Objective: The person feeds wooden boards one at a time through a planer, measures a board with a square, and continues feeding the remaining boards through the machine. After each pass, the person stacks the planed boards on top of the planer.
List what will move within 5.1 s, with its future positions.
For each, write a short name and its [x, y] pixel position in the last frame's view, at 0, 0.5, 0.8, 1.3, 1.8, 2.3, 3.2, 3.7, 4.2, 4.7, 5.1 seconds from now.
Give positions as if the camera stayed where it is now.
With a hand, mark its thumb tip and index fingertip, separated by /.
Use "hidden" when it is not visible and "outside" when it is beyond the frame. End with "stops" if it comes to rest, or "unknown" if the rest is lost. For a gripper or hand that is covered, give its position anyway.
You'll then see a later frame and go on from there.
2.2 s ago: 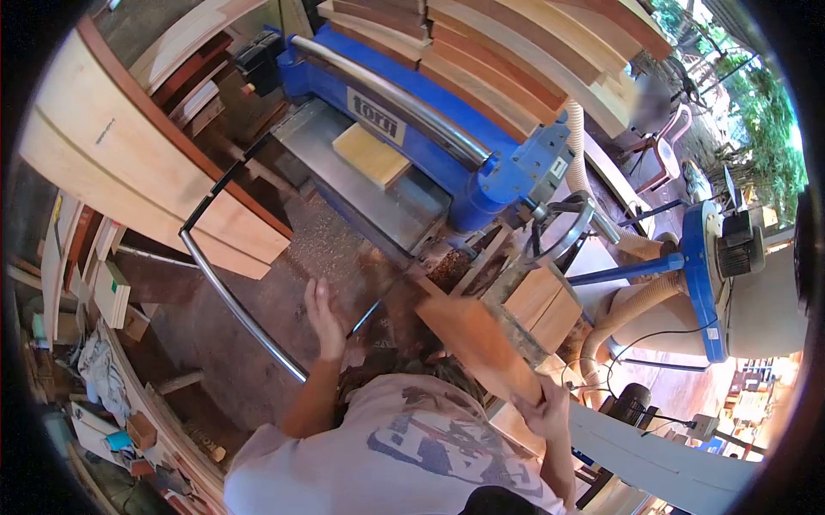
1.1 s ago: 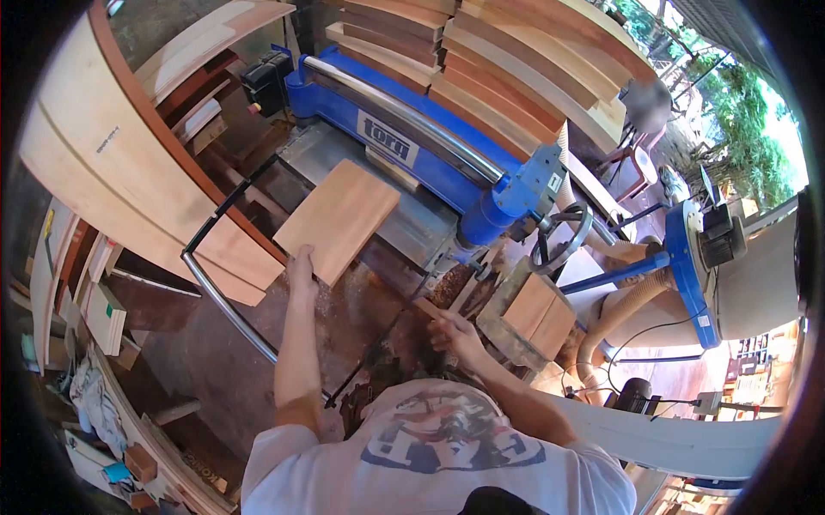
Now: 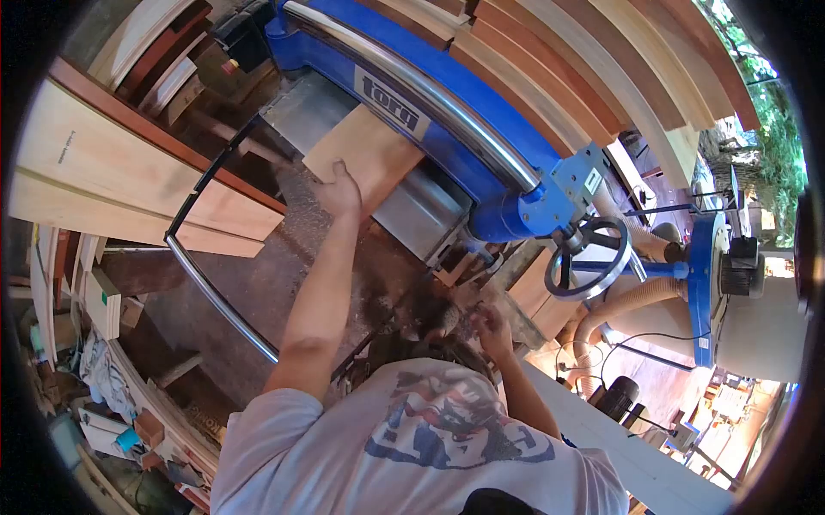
short streaked wooden board: [532, 286] [532, 286] [532, 286] [532, 286] [529, 285] [554, 293] [340, 290] [355, 186] [372, 165] [383, 156] [382, 174]
short tan wooden board: [556, 313] [556, 313] [556, 313] [556, 313] [558, 311] [560, 319] [550, 381] [552, 395] [549, 371] [576, 360] [593, 418]
left hand: [338, 160]/[315, 173] [339, 151]/[315, 170] [334, 144]/[320, 155] [522, 321]/[508, 307] [517, 292]/[507, 291] [542, 304]/[535, 295] [255, 295]/[266, 286] [292, 188]/[295, 188] [335, 158]/[310, 171] [347, 142]/[313, 163] [402, 319]/[405, 287]
right hand: [474, 317]/[479, 306] [477, 314]/[479, 303] [508, 337]/[516, 331] [553, 339]/[555, 346] [551, 328]/[552, 334] [550, 331]/[549, 329] [546, 411]/[546, 390] [545, 419]/[547, 401] [545, 396]/[542, 380] [564, 390]/[563, 372] [554, 458]/[570, 418]

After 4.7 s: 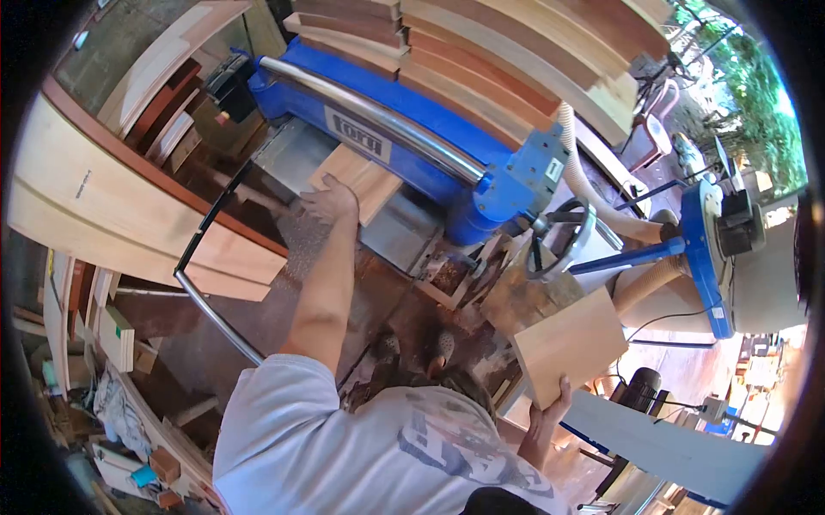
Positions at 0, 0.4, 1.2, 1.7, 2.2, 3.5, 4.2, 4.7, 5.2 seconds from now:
short tan wooden board: [571, 345] [595, 383] [316, 239] [339, 208] [345, 197] [358, 176] [357, 176] [357, 176] hidden
left hand: [326, 174]/[300, 195] [382, 316]/[386, 290] [283, 258]/[288, 246] [302, 217]/[298, 219] [313, 197]/[296, 205] [320, 166]/[301, 189] [288, 457]/[276, 451] [192, 461]/[189, 456] [61, 357]/[62, 355]
right hand: [566, 379]/[565, 363] [560, 445]/[573, 402] [443, 365]/[451, 350] [485, 416]/[498, 410] [505, 387]/[512, 383] [513, 351]/[510, 352] [481, 327]/[480, 334] [339, 366]/[347, 364] [352, 368]/[361, 354]

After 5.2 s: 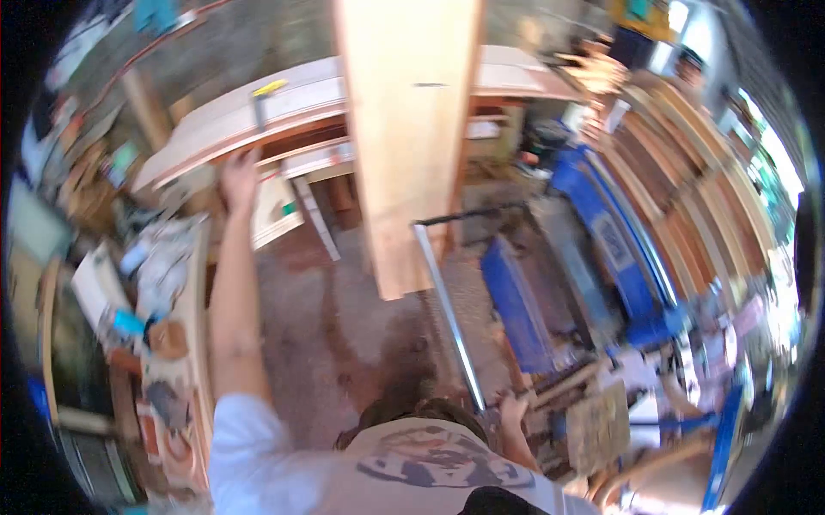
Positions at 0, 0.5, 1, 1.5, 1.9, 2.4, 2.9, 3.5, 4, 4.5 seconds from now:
planed wooden board with reddish edge: hidden hidden hidden hidden [764, 201] [764, 201] [762, 202] [775, 228] [777, 274] [766, 296]
yellow combination square: [266, 91] [265, 92] [200, 164] [392, 359] [531, 402] [559, 406] [598, 390] [676, 322] [756, 293] [742, 318]
left hand: [255, 150]/[246, 152] [268, 128]/[264, 133] [226, 178]/[236, 180] [373, 365]/[390, 367] [510, 409]/[501, 389] [545, 411]/[533, 388] [586, 393]/[579, 380] [682, 338]/[673, 322] [762, 328]/[763, 306] [746, 348]/[748, 322]
right hand: [506, 394]/[517, 387] [510, 394]/[523, 385] [550, 391]/[563, 391] [771, 280]/[782, 254] [768, 254]/[774, 236] [782, 246]/[790, 232] [768, 247]/[782, 223] [783, 270]/[791, 250] [776, 328]/[795, 312] [765, 351]/[785, 333]

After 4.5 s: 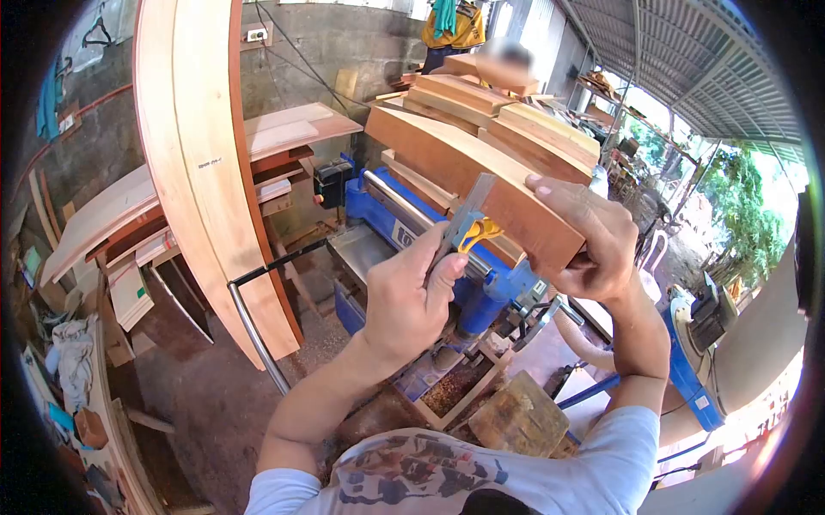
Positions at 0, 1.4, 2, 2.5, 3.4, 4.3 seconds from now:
planed wooden board with reddish edge: [474, 178] [464, 197] [472, 201] [553, 116] hidden hidden
yellow combination square: [474, 229] [457, 252] [464, 256] [335, 317] [298, 363] [181, 401]
left hand: [463, 254]/[460, 224] [452, 272]/[447, 237] [459, 277]/[457, 244] [321, 335]/[323, 326] [291, 376]/[291, 379] [176, 417]/[187, 413]
right hand: [537, 242]/[542, 191] [524, 268]/[515, 212] [530, 271]/[524, 216] [614, 156]/[609, 130] [566, 309]/[570, 287] [461, 400]/[471, 390]

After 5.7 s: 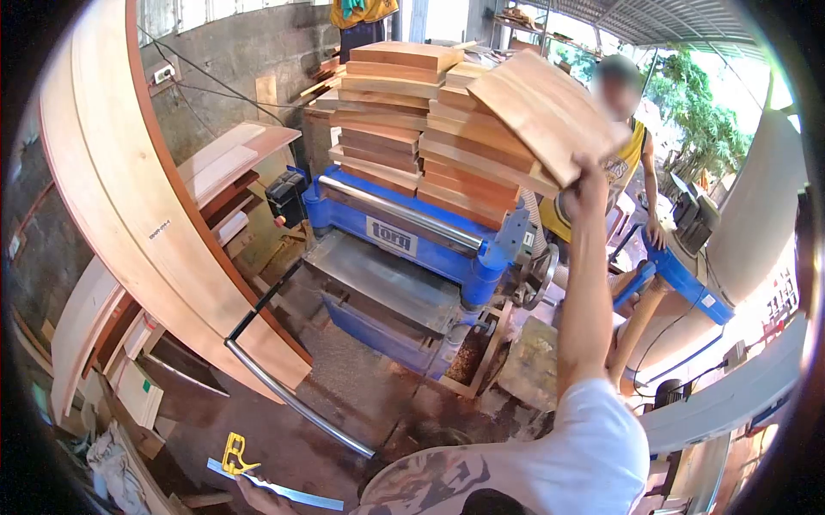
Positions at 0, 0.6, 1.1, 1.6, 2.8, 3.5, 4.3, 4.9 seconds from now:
planed wooden board with reddish edge: [547, 116] [392, 322] [385, 283] [392, 277] stops
yellow combination square: [237, 460] [193, 463] [191, 493] [207, 488] [232, 440] [338, 423] [471, 413] [452, 416]
left hand: [239, 478]/[243, 471] [189, 476]/[198, 474] [184, 503]/[193, 499] [201, 499]/[209, 496] [225, 454]/[234, 453] [311, 431]/[321, 429] [450, 428]/[450, 430] [435, 427]/[441, 430]
right hand: [576, 154]/[576, 140] [389, 344]/[388, 336] [375, 291]/[372, 288] [354, 286]/[356, 299] [494, 285]/[506, 267] [387, 419]/[387, 402] [402, 426]/[386, 421] [551, 343]/[547, 339]

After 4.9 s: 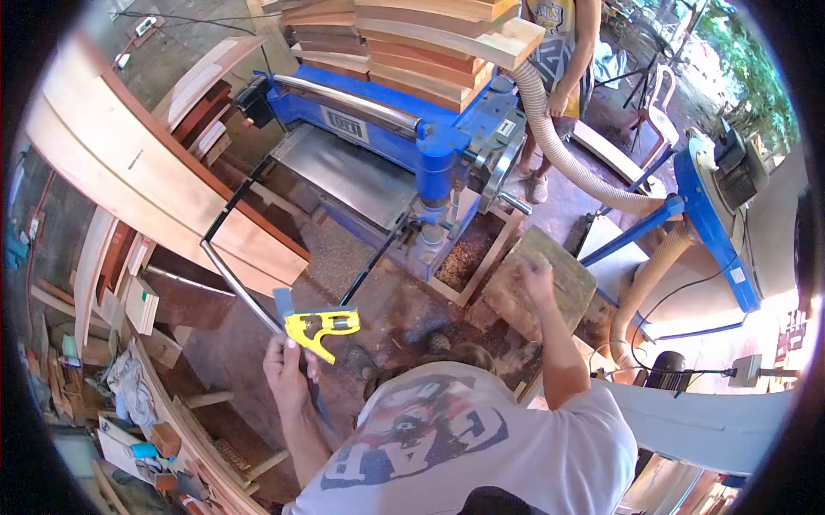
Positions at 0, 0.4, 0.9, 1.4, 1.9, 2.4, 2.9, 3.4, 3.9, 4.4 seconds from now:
planed wooden board with reddish edge: [314, 166] [314, 166] [314, 166] [314, 166] [314, 166] [314, 166] [314, 166] [605, 55] [600, 135] [523, 292]
yellow combination square: [316, 328] [328, 326] [306, 344] [310, 348] [313, 349] [315, 346] [316, 344] [318, 345] [388, 294] [333, 300]
left hand: [289, 336]/[299, 342] [297, 333]/[308, 338] [282, 353]/[291, 350] [284, 356]/[294, 360] [288, 356]/[298, 362] [289, 355]/[300, 360] [291, 354]/[302, 354] [291, 353]/[302, 358] [351, 301]/[357, 302] [306, 286]/[315, 282]
right hand: [518, 264]/[515, 258] [583, 205]/[583, 196] [576, 145]/[572, 137] [573, 125]/[566, 119] [573, 110]/[567, 115] [578, 104]/[574, 113] [580, 94]/[576, 100] [630, 69]/[614, 85] [643, 180]/[636, 162] [595, 262]/[573, 241]

